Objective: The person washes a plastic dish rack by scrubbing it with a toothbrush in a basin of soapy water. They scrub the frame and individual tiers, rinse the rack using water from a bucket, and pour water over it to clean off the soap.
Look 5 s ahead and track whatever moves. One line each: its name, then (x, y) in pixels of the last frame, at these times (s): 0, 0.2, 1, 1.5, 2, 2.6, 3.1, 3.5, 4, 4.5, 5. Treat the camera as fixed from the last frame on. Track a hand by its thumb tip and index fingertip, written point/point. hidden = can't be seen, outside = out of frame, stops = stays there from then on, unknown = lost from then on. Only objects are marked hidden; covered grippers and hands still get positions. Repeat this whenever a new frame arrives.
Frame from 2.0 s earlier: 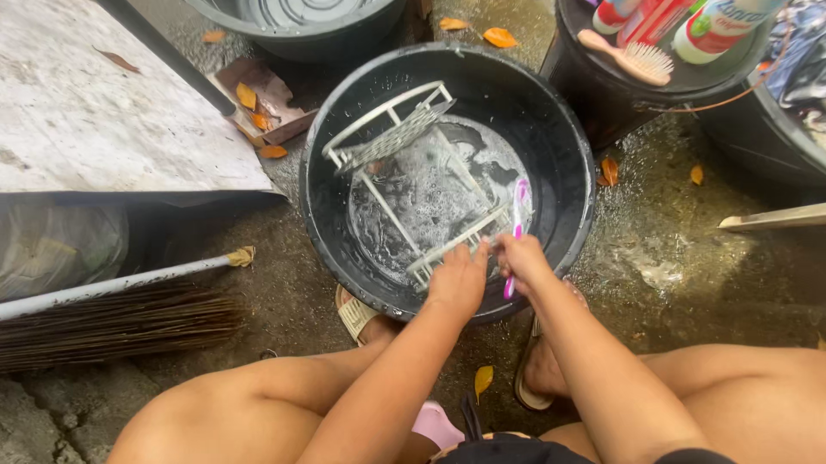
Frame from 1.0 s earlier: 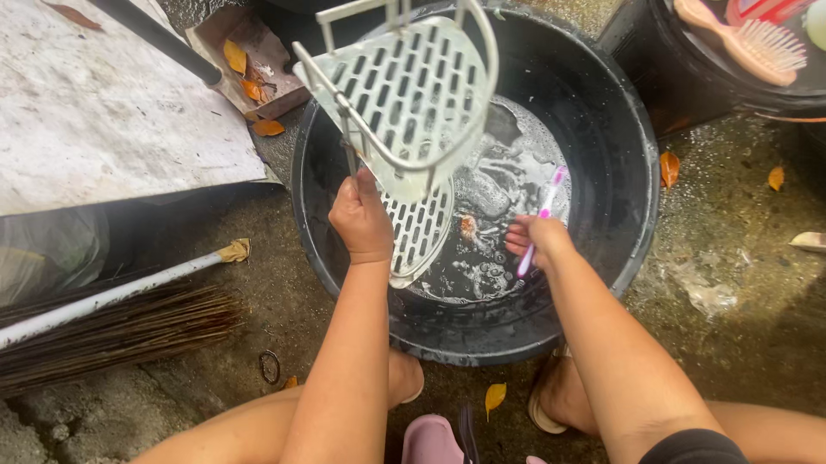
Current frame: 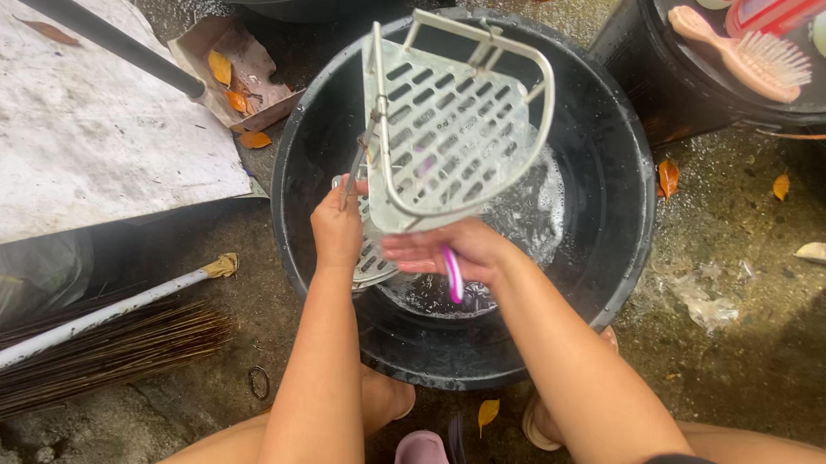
two-tier corner rack: (432, 152) (420, 138) (390, 143) (382, 145) (377, 145) (372, 150) (452, 157) (419, 114) (371, 226) (387, 215) (355, 228)
pink and white toothbrush: (448, 238) (457, 189) (413, 212) (406, 206) (399, 200) (410, 182) (508, 184) (563, 246) (559, 312) (470, 346) (495, 353)
left hand: (352, 182)/(363, 188) (354, 180)/(361, 200) (315, 186)/(319, 166) (338, 187)/(334, 162) (359, 190)/(339, 166) (360, 192)/(345, 171) (377, 148)/(368, 175) (344, 105)/(374, 157) (307, 166)/(355, 202) (416, 231)/(436, 234) (384, 232)/(411, 232)
right hand: (428, 233)/(410, 226) (448, 212)/(451, 219) (441, 226)/(413, 211) (428, 210)/(427, 207) (421, 206)/(414, 200) (423, 203)/(422, 198) (510, 201)/(500, 189) (578, 274)/(562, 258) (593, 361)/(577, 310) (510, 398)/(485, 340) (539, 413)/(510, 348)

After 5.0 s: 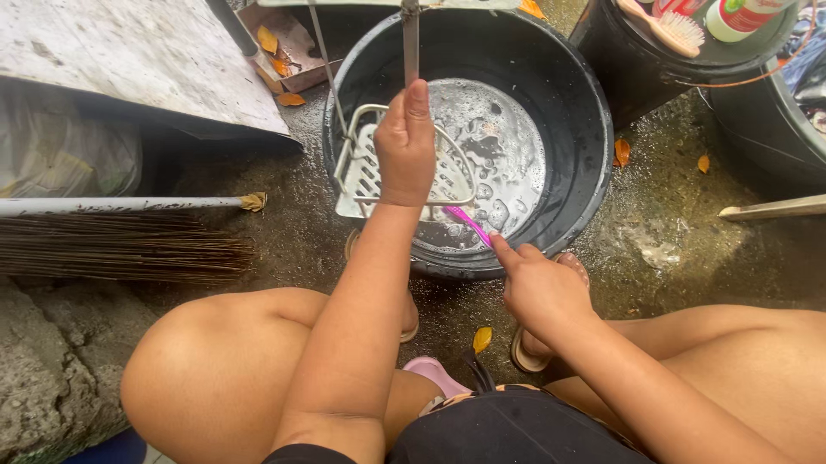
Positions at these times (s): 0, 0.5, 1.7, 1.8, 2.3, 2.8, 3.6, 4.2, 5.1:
two-tier corner rack: (400, 97) (402, 96) (402, 78) (413, 83) (409, 80) (409, 83) (413, 74) (389, 79) (452, 75)
pink and white toothbrush: (485, 237) (468, 231) (496, 223) (510, 237) (513, 243) (523, 241) (483, 225) (469, 230) (513, 111)
left hand: (423, 90)/(434, 113) (444, 93)/(451, 110) (442, 80)/(445, 100) (442, 84)/(446, 103) (444, 83)/(445, 105) (440, 86)/(447, 106) (440, 83)/(450, 108) (411, 75)/(430, 100) (410, 78)/(470, 90)
right hand: (517, 281)/(496, 234) (496, 273)/(478, 226) (528, 261)/(504, 222) (544, 281)/(520, 234) (549, 281)/(521, 235) (561, 294)/(533, 238) (525, 271)/(488, 224) (508, 288)/(486, 227) (563, 156)/(526, 103)

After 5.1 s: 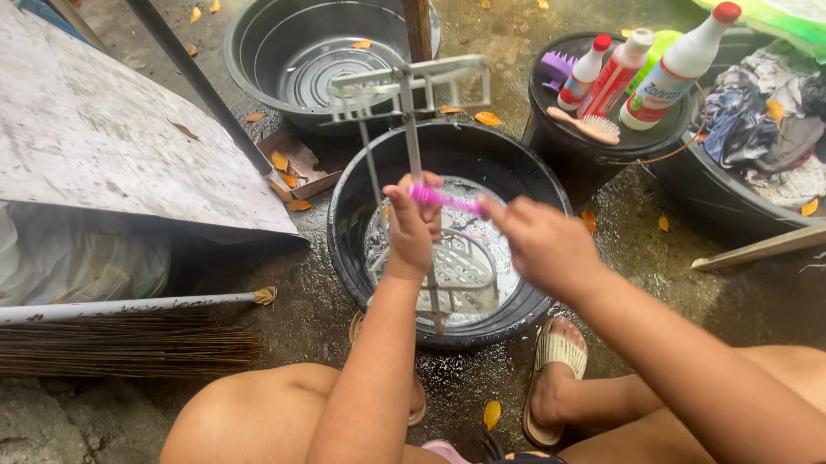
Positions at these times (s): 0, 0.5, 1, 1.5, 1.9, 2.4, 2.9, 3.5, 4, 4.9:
two-tier corner rack: (419, 187) (412, 181) (415, 165) (419, 210) (427, 200) (436, 204) (439, 218) (442, 205) (465, 213) (433, 188)
pink and white toothbrush: (471, 206) (573, 107) (564, 224) (537, 224) (549, 228) (542, 238) (533, 233) (573, 201) (545, 214) (440, 286)
left hand: (387, 194)/(436, 195) (408, 179)/(428, 209) (375, 174)/(384, 196) (342, 188)/(353, 204) (344, 163)/(363, 189) (355, 183)/(374, 203) (355, 182)/(372, 204) (345, 160)/(366, 193) (384, 164)/(394, 203) (390, 170)/(401, 202)
right hand: (516, 236)/(479, 201) (580, 146)/(583, 118) (541, 229)/(528, 227) (514, 238)/(500, 235) (525, 247)/(514, 237) (526, 248)/(522, 253) (530, 235)/(524, 232) (586, 223)/(577, 194) (593, 232)/(543, 205) (450, 292)/(438, 283)

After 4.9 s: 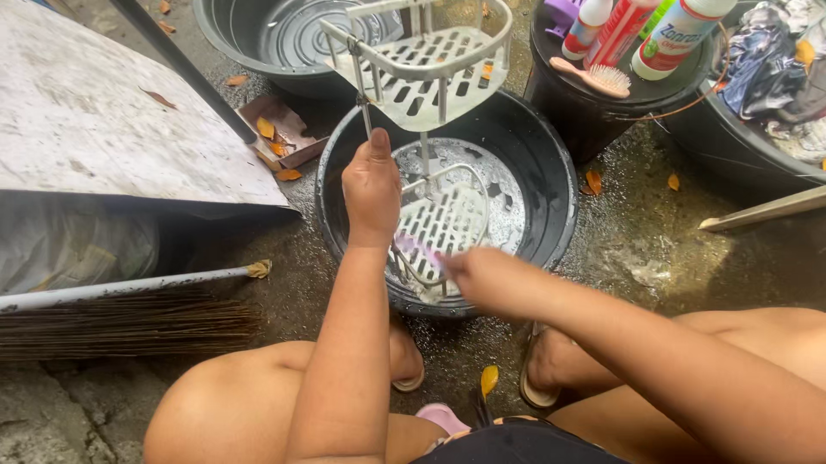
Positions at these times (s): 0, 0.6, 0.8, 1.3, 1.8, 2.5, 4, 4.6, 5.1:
two-tier corner rack: (426, 152) (393, 165) (382, 164) (406, 166) (415, 148) (459, 140) (597, 230) (606, 203) (614, 204)
pink and white toothbrush: (436, 259) (441, 195) (443, 188) (477, 195) (491, 229) (476, 211) (513, 181) (494, 192) (509, 147)
left hand: (376, 133)/(391, 168) (392, 137)/(405, 159) (392, 137)/(406, 128) (381, 139)/(402, 166) (367, 131)/(375, 176) (421, 150)/(427, 182) (422, 179)/(438, 192) (430, 178)/(446, 191) (436, 183)/(454, 194)
right hand: (446, 265)/(434, 255) (450, 213)/(429, 202) (451, 196)/(428, 187) (497, 216)/(475, 189) (513, 237)/(492, 222) (458, 229)/(459, 240) (532, 202)/(522, 178) (514, 223)/(496, 206) (527, 176)/(516, 162)

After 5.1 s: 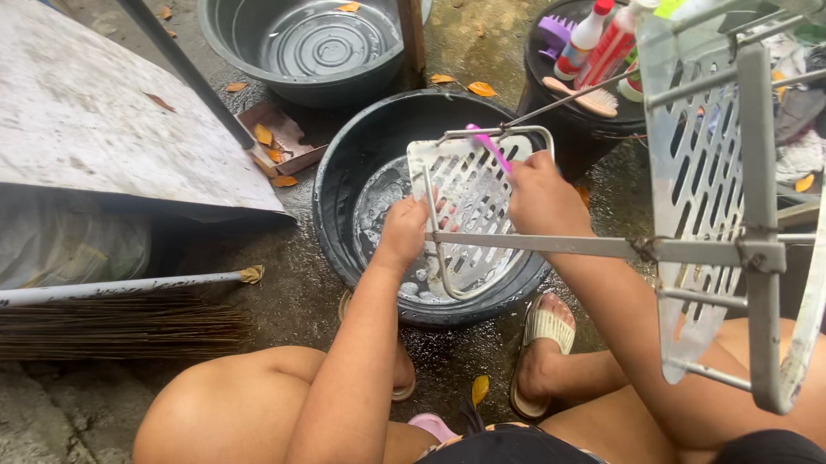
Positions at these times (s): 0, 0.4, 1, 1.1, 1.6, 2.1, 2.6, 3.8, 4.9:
two-tier corner rack: (600, 213) (617, 236) (601, 211) (587, 215) (550, 166) (530, 150) (542, 154) (561, 158) (549, 146)
pink and white toothbrush: (501, 159) (490, 162) (482, 222) (494, 195) (485, 203) (472, 209) (472, 243) (470, 239) (479, 245)
left hand: (431, 192)/(448, 203) (436, 195)/(453, 205) (426, 180)/(444, 196) (422, 181)/(439, 202) (402, 173)/(421, 189) (394, 175)/(415, 188) (401, 176)/(423, 188) (414, 175)/(432, 187) (414, 178)/(439, 192)
right hand: (517, 186)/(508, 172) (508, 189)/(498, 176) (513, 220)/(495, 196) (518, 201)/(502, 180) (506, 210)/(492, 199) (499, 225)/(482, 226) (497, 219)/(482, 220) (479, 239)/(470, 237) (491, 223)/(478, 219)

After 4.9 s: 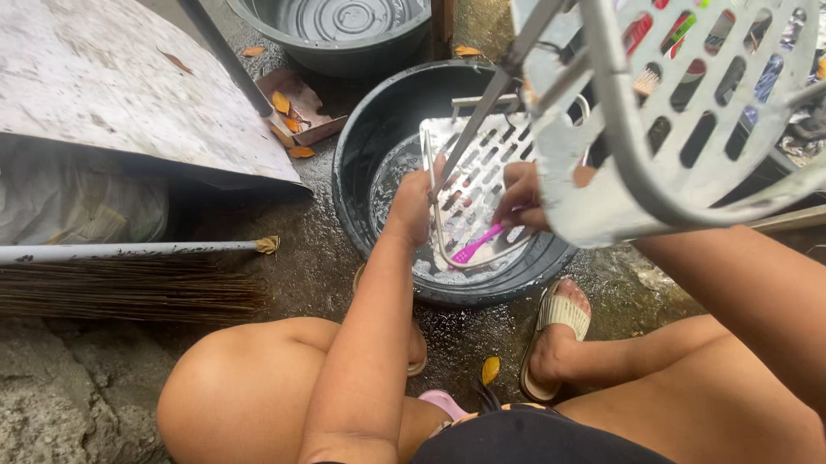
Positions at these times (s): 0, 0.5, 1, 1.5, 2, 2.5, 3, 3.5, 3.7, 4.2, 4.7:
two-tier corner rack: (581, 129) (546, 112) (567, 145) (560, 137) (487, 108) (525, 102) (455, 97) (484, 103) (479, 96) (456, 96) (464, 82)
pink and white toothbrush: (497, 229) (507, 232) (490, 224) (494, 216) (534, 284) (494, 285) (531, 251) (552, 202) (544, 195) (522, 210) (503, 233)
left hand: (435, 155)/(459, 172) (434, 165)/(452, 177) (438, 162)/(458, 180) (433, 167)/(453, 179) (409, 149)/(430, 151) (410, 146)/(431, 148) (396, 137)/(428, 144) (398, 148)/(420, 144) (400, 142)/(428, 146) (392, 146)/(418, 139) (380, 142)/(409, 146)
right hand: (512, 207)/(497, 203) (515, 221)/(506, 220) (536, 208)/(534, 199) (540, 196)/(547, 183) (511, 281)/(500, 251) (491, 263)/(470, 249) (536, 266)/(532, 252) (550, 225)/(539, 222) (537, 216)/(540, 224) (523, 246)/(514, 249) (511, 248)/(505, 256)

